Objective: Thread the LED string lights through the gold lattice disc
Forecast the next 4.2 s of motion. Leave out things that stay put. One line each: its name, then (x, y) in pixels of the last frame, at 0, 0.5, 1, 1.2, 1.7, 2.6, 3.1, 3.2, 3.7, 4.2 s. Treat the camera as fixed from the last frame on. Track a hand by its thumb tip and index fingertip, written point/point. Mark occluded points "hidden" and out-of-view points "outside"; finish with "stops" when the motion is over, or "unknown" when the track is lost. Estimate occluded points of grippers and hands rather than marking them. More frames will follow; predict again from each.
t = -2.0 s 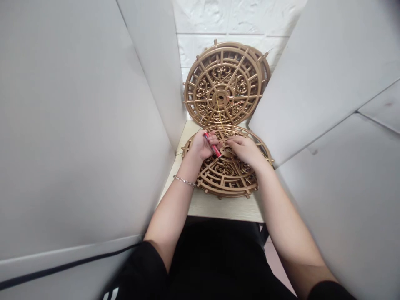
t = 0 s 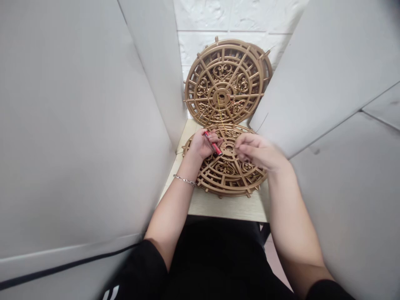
thin LED string wire: (245, 148) (258, 136) (232, 150) (233, 150) (229, 149) (228, 150) (228, 150) (227, 149) (242, 138) (264, 132)
right hand: (238, 149)/(238, 150) (259, 136)/(258, 138) (223, 156)/(227, 156) (223, 155)/(227, 155) (223, 152)/(221, 151) (221, 154)/(222, 152) (219, 153)/(220, 153) (219, 154)/(221, 153) (237, 139)/(238, 143) (269, 117)/(263, 123)

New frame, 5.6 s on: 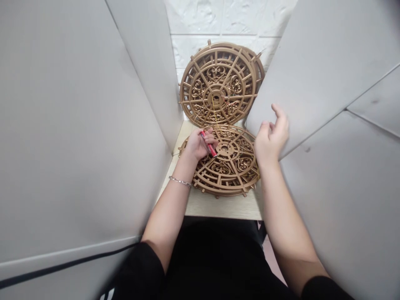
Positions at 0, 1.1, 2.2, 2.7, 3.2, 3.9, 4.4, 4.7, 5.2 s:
thin LED string wire: (260, 133) (233, 146) (222, 154) (221, 155) (221, 156) (224, 159) (220, 157) stops
right hand: (268, 122)/(267, 107) (231, 150)/(231, 152) (217, 157)/(221, 158) (216, 159)/(219, 157) (217, 160)/(219, 158) (220, 162)/(224, 162) (216, 161)/(216, 159) (216, 160)/(217, 158) (218, 158)/(220, 153)

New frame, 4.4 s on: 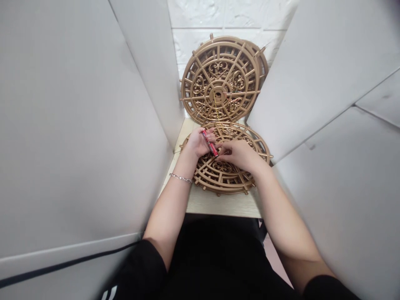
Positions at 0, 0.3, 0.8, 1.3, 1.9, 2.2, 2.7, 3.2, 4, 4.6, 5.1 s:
thin LED string wire: (222, 155) (221, 155) (222, 155) (221, 155) (232, 140) (223, 153) (223, 157) (222, 158) (219, 157) (233, 153) (233, 153)
right hand: (218, 158)/(217, 157) (218, 157)/(218, 155) (219, 155)/(221, 151) (218, 156)/(221, 154) (230, 138)/(232, 147) (221, 156)/(221, 157) (219, 158)/(221, 160) (218, 160)/(221, 162) (215, 160)/(219, 157) (379, 131)/(337, 98) unknown

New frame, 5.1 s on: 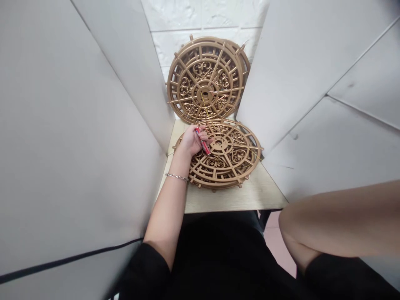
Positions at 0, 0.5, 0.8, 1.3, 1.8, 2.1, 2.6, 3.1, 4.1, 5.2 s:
thin LED string wire: (225, 149) (225, 149) (225, 149) (228, 142) (213, 146) (211, 152) (210, 151) (214, 147) (216, 155) (211, 152)

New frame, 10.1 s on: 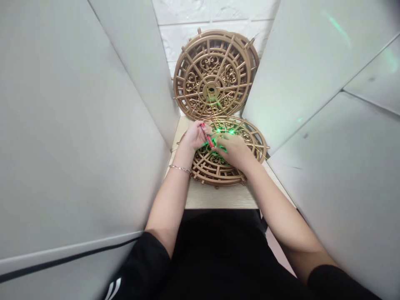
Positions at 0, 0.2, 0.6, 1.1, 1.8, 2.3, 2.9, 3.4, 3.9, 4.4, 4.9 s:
right hand: (213, 149)/(217, 149) (214, 149)/(214, 148) (214, 149)/(216, 150) (215, 148)/(216, 149) (213, 149)/(214, 149) (213, 147)/(215, 147) (216, 142)/(216, 149) (213, 148)/(216, 154) stops

